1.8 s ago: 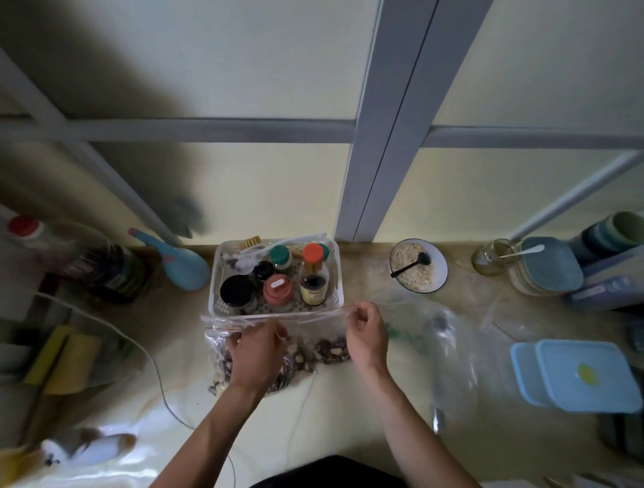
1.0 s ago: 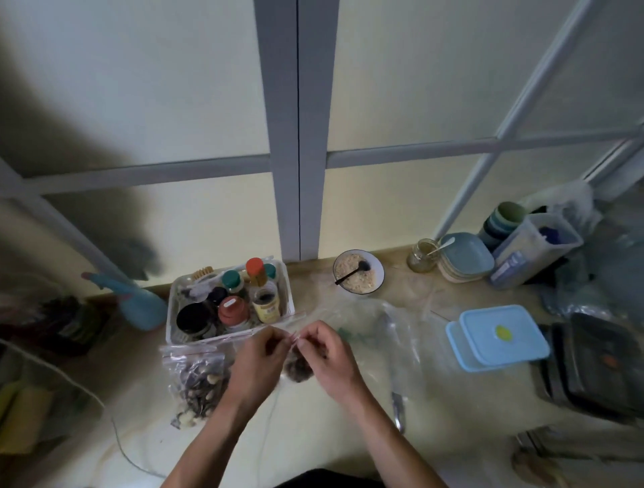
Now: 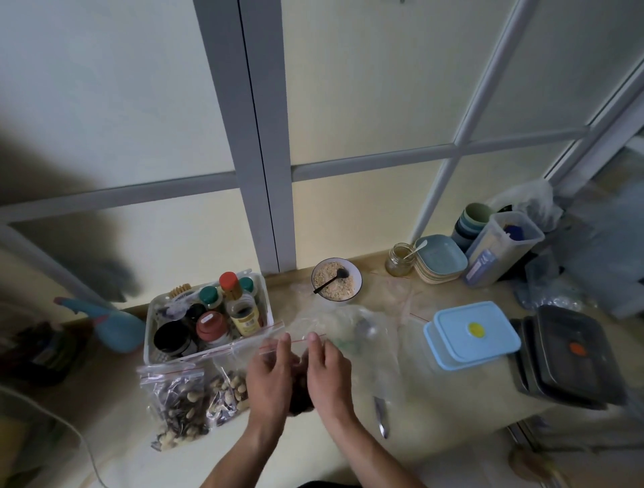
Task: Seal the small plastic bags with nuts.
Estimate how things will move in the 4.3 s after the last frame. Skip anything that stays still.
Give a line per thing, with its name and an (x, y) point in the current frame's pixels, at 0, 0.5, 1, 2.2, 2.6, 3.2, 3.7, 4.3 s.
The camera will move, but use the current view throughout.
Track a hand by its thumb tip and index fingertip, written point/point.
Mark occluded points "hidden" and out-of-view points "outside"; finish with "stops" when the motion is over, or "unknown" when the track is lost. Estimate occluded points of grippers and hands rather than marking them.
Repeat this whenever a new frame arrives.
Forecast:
small zip bag of mixed nuts: (300, 382) (293, 385) (286, 389) (295, 379) (287, 365) (286, 374) (287, 379) (287, 380)
left hand: (284, 334)/(296, 362) (264, 333)/(279, 357) (248, 337)/(270, 358) (291, 350)/(290, 354) (281, 346)/(282, 351) stops
right hand: (314, 333)/(305, 353) (311, 329)/(297, 340) (304, 325)/(293, 347) (307, 340)/(305, 346) (297, 337)/(297, 346) (291, 341)/(293, 350) stops

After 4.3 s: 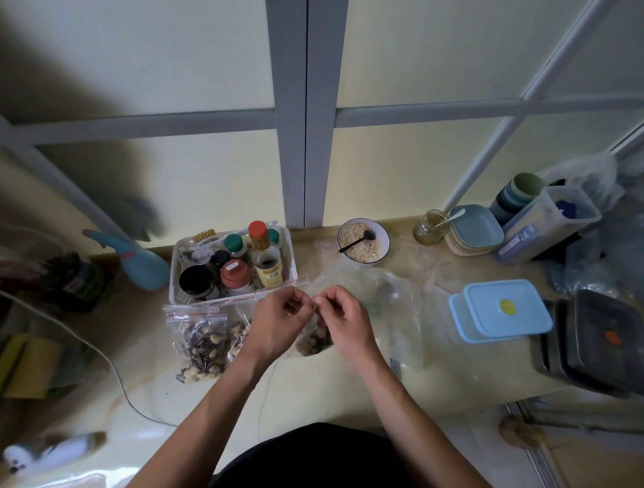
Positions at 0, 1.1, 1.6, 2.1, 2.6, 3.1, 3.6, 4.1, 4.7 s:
small zip bag of mixed nuts: (314, 335) (316, 331) (319, 341) (325, 337) (344, 335) (326, 345) (291, 335) (288, 324) (277, 328)
small zip bag of mixed nuts: (202, 342) (202, 342) (202, 342) (202, 342) (202, 342) (202, 342) (202, 342) (202, 342) (216, 343)
left hand: (312, 302)/(310, 309) (310, 310)/(308, 317) (314, 324)/(312, 330) (310, 337)/(307, 345) (319, 341)/(315, 349) (292, 348)/(291, 355) (256, 334)/(261, 335) (214, 333)/(202, 312) (186, 335)/(177, 316)
right hand: (318, 299)/(319, 305) (321, 301)/(322, 307) (332, 312)/(330, 316) (342, 314)/(340, 317) (365, 304)/(360, 309) (338, 315)/(336, 319) (314, 306)/(311, 311) (314, 294)/(313, 294) (286, 295)/(281, 296)

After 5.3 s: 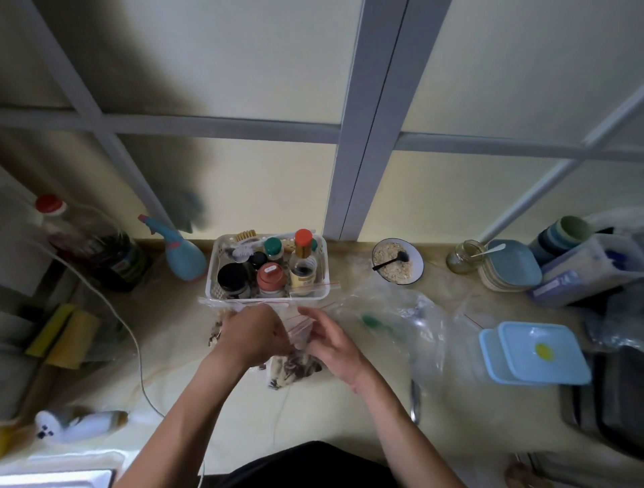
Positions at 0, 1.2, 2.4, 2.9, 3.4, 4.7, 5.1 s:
small zip bag of mixed nuts: (288, 354) (353, 332) (353, 367) (346, 362) (345, 364) (344, 367) (339, 346)
left hand: (286, 342)/(281, 339) (365, 320)/(363, 320) (353, 312)/(375, 329) (342, 317)/(352, 314) (351, 324)/(348, 332) (349, 321)/(347, 336) (353, 317)/(351, 331)
right hand: (299, 339)/(297, 314) (382, 321)/(376, 326) (393, 309)/(382, 339) (378, 307)/(369, 328) (358, 309)/(356, 317) (353, 321)/(353, 326) (355, 315)/(356, 324)

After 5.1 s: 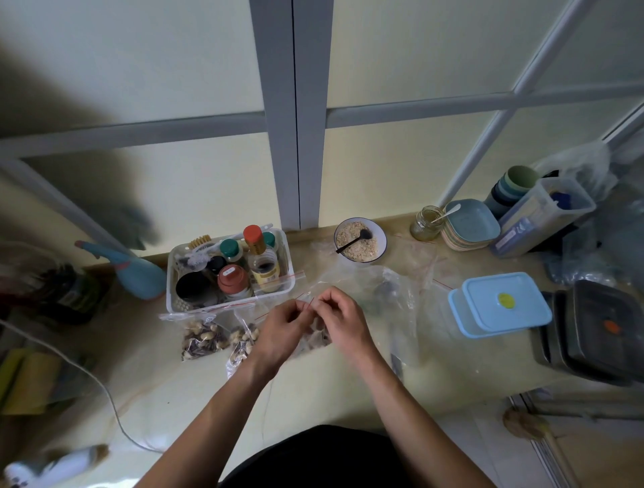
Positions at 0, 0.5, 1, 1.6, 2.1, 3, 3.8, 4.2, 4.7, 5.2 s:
small zip bag of mixed nuts: (313, 335) (315, 343) (318, 340) (313, 345) (314, 338) (319, 341) (320, 338) (326, 340) (326, 340) (317, 338)
left hand: (313, 305)/(315, 318) (314, 307)/(315, 321) (310, 312)/(312, 319) (312, 317)/(309, 329) (305, 316)/(306, 327) (307, 322)/(308, 333) (308, 322)/(308, 332) (314, 323)/(314, 333) (312, 326)/(311, 334) (306, 325)/(304, 334)
right hand: (316, 302)/(317, 311) (318, 303)/(319, 313) (315, 306)/(318, 316) (314, 316)/(311, 321) (317, 310)/(314, 315) (321, 315)/(320, 317) (318, 317)/(320, 314) (323, 316)/(323, 317) stops

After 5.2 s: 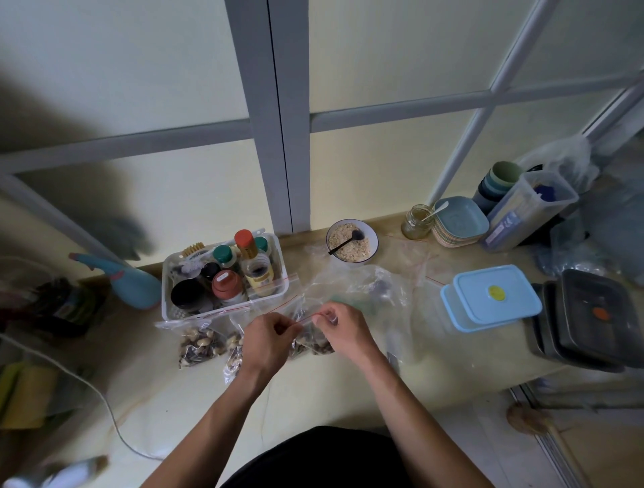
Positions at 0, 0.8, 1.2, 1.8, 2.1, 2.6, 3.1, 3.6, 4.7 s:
small zip bag of mixed nuts: (311, 338) (298, 347) (293, 354) (286, 354) (286, 359) (289, 361) (289, 361) (289, 361) hidden
small zip bag of pale nuts: (234, 354) (234, 354) (234, 354) (234, 354) (234, 354) (235, 338) (226, 337) (214, 326) (312, 348)
left hand: (299, 326)/(297, 334) (284, 328)/(282, 334) (265, 337)/(266, 342) (222, 333)/(226, 305) (221, 332)/(228, 304) (221, 316)/(221, 312) (216, 326)/(219, 322) (225, 311)/(217, 310) (320, 319)/(318, 326)
right hand: (316, 314)/(316, 316) (310, 328)/(315, 332) (302, 330)/(302, 329) (265, 327)/(273, 318) (266, 325)/(267, 322) (255, 323)/(251, 320) (235, 334)/(239, 329) (236, 310)/(242, 301) (315, 296)/(328, 311)

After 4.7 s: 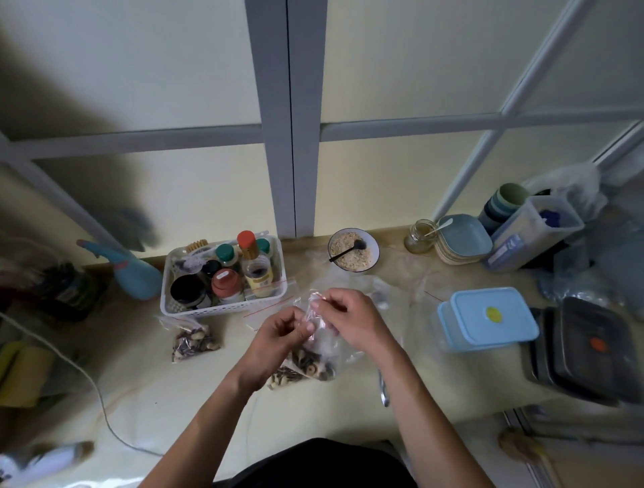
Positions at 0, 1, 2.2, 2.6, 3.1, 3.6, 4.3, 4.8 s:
small zip bag of pale nuts: (302, 354) (303, 347) (301, 337) (297, 339) (302, 344) (293, 349) (290, 356) (293, 359)
left hand: (314, 325)/(311, 333) (310, 325)/(318, 335) (309, 320)/(323, 321) (288, 305)/(312, 309) (287, 309)/(317, 315) (295, 311)/(310, 323) (299, 322)/(300, 330) (304, 320)/(303, 330)
right hand: (310, 302)/(322, 318) (323, 299)/(317, 318) (335, 287)/(334, 292) (339, 295)/(339, 309) (346, 290)/(339, 306) (330, 302)/(332, 318) (307, 313)/(310, 321) (308, 317)/(308, 323)

